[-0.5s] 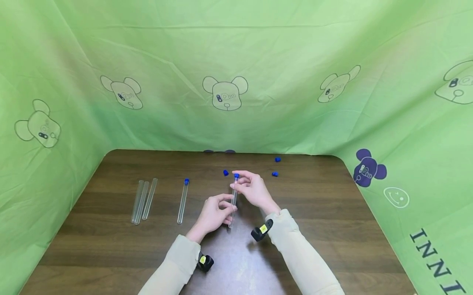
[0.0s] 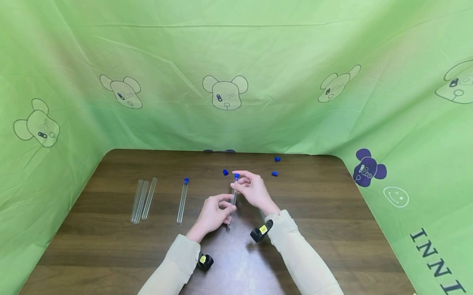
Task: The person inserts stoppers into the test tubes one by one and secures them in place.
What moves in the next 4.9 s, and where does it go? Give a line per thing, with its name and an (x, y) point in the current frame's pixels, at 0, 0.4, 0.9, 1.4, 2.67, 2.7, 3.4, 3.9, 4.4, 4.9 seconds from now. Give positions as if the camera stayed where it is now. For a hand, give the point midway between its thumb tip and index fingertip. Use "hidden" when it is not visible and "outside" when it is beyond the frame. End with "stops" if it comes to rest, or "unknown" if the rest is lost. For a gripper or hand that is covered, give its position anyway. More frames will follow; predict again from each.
clear test tube: (233, 202) (233, 202) (233, 202) (234, 201) (225, 194) (225, 194) (216, 192) (208, 189) (197, 187) (182, 185)
blue stopper: (236, 175) (237, 175) (238, 176) (238, 175) (228, 169) (228, 169) (218, 166) (208, 164) (196, 161) (180, 160)
left hand: (247, 202) (247, 202) (247, 201) (248, 200) (239, 194) (239, 194) (229, 191) (222, 189) (211, 187) (196, 185)
right hand: (245, 178) (246, 178) (246, 177) (246, 176) (253, 173) (253, 173) (259, 172) (267, 170) (273, 169) (280, 168)

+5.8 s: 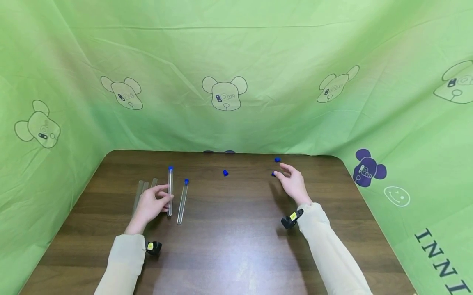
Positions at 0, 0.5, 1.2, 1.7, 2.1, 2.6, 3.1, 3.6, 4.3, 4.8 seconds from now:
blue stopper: (171, 168) (171, 175) (175, 180) stops
clear test tube: (154, 183) (154, 183) (154, 183) (154, 183) (154, 183) (154, 183) (151, 192) (153, 192) (156, 192) (158, 191)
left hand: (183, 191) (182, 197) (184, 200) (184, 199) (181, 197) (168, 191) (164, 194) (165, 195) (168, 195) (170, 193)
right hand: (291, 168) (290, 169) (285, 174) (287, 175) (288, 176) (289, 174) (288, 175) (285, 176) stops

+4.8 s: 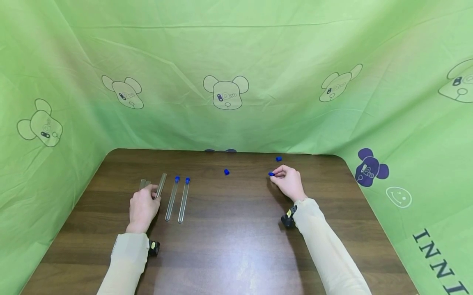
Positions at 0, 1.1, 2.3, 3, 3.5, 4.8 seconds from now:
clear test tube: (160, 190) (170, 184) (185, 185) (195, 186) (201, 189) (216, 193)
blue stopper: (271, 174) (270, 174) (268, 174) (267, 173) (264, 171) (257, 168)
left hand: (171, 192) (182, 184) (199, 182) (208, 184) (215, 187) (231, 190)
right hand: (284, 176) (281, 174) (280, 175) (279, 172) (276, 170) (268, 168)

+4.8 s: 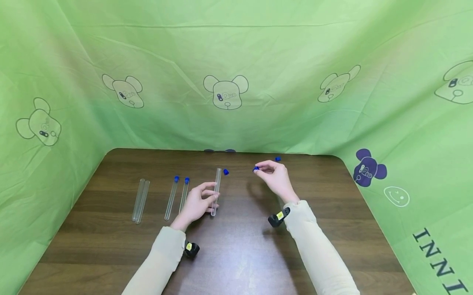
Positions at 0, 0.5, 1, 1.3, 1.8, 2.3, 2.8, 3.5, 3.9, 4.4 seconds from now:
clear test tube: (216, 193) (220, 195) (226, 197) (228, 198) stops
blue stopper: (256, 168) (251, 168) (248, 170) (244, 170) (242, 170) (239, 171) (239, 172) (236, 173) stops
left hand: (230, 190) (235, 193) (240, 195) (243, 196) stops
right hand: (268, 168) (263, 169) (259, 170) (256, 170) (253, 169) (251, 170) (250, 171) (247, 173) stops

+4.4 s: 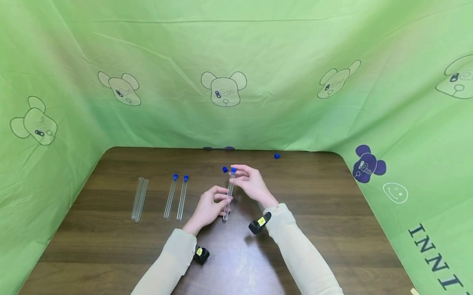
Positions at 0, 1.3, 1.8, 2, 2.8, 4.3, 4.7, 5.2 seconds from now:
clear test tube: (229, 196) (228, 195) (228, 194) (228, 194) (228, 194) (219, 191) (213, 191) (202, 192)
blue stopper: (233, 170) (233, 168) (233, 169) (233, 168) (234, 168) (225, 166) (218, 166) (207, 166)
left hand: (242, 195) (241, 194) (242, 193) (242, 194) (242, 193) (233, 190) (227, 192) (216, 192)
right hand: (243, 173) (242, 172) (242, 173) (242, 173) (243, 172) (259, 161) (269, 159) (277, 154)

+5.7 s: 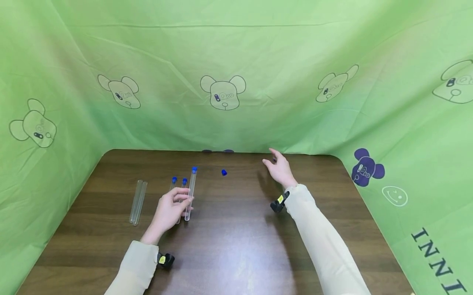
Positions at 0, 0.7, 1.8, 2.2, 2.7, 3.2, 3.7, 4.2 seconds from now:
clear test tube: (191, 195) (172, 193) (157, 198) stops
blue stopper: (195, 170) (174, 168) (161, 177) stops
blue stopper: (275, 159) (275, 159) (277, 164) (278, 168) (278, 169) (278, 169) (276, 168) (274, 167)
left hand: (204, 195) (186, 193) (169, 198) (170, 198) (171, 199) (170, 200) (169, 201) (157, 197)
right hand: (280, 154) (282, 155) (290, 163) (289, 166) stops

